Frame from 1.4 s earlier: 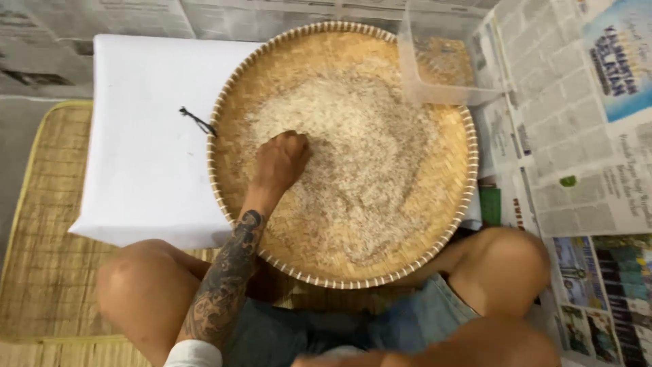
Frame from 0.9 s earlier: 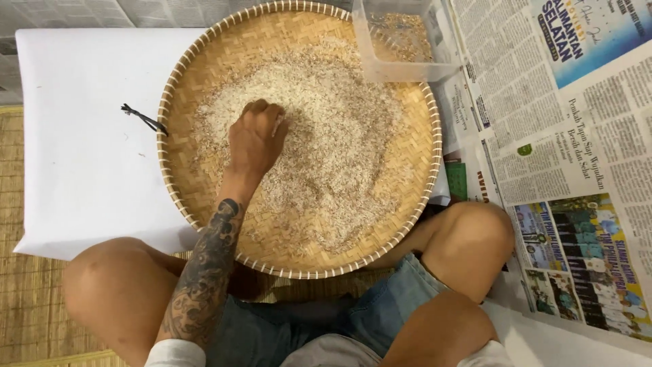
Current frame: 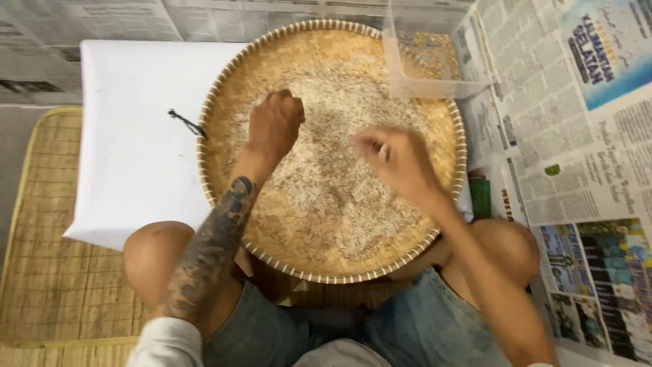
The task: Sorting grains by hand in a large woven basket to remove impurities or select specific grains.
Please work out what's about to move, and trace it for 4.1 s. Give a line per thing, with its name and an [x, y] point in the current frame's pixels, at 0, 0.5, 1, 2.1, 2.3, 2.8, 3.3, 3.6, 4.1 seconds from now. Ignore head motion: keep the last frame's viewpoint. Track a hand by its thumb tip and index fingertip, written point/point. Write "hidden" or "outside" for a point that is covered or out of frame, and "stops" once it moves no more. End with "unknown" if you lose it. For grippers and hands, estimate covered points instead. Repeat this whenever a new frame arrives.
left hand: [298, 117]/[293, 114] [309, 102]/[303, 77] [359, 141]/[362, 137] [309, 131]/[306, 132] [308, 131]/[307, 128] [325, 119]/[327, 114] [314, 111]/[310, 112] [313, 117]/[310, 118] [321, 120]/[319, 121]
right hand: [357, 146]/[350, 141] [326, 131]/[323, 122] [379, 108]/[381, 100] [365, 136]/[361, 133] [348, 140]/[344, 135] [364, 151]/[361, 146] [347, 129]/[346, 125] [346, 124]/[346, 121] [384, 131]/[380, 128]

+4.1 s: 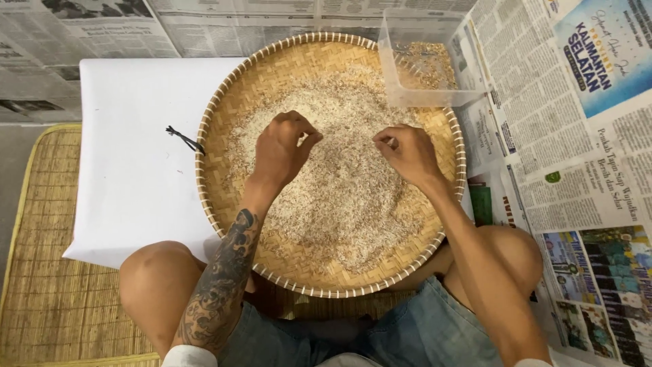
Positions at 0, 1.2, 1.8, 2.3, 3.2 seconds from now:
pile of rice grains: [329, 170] [330, 157] [337, 159] [336, 162] [332, 165]
left hand: [316, 137]/[314, 138] [372, 168]/[378, 166] [338, 142]/[340, 132] [352, 147]/[356, 132] [371, 162]/[376, 158]
right hand: [379, 145]/[376, 142] [411, 165]/[405, 155] [409, 199]/[413, 196] [392, 169]/[392, 168] [386, 169]/[380, 164]

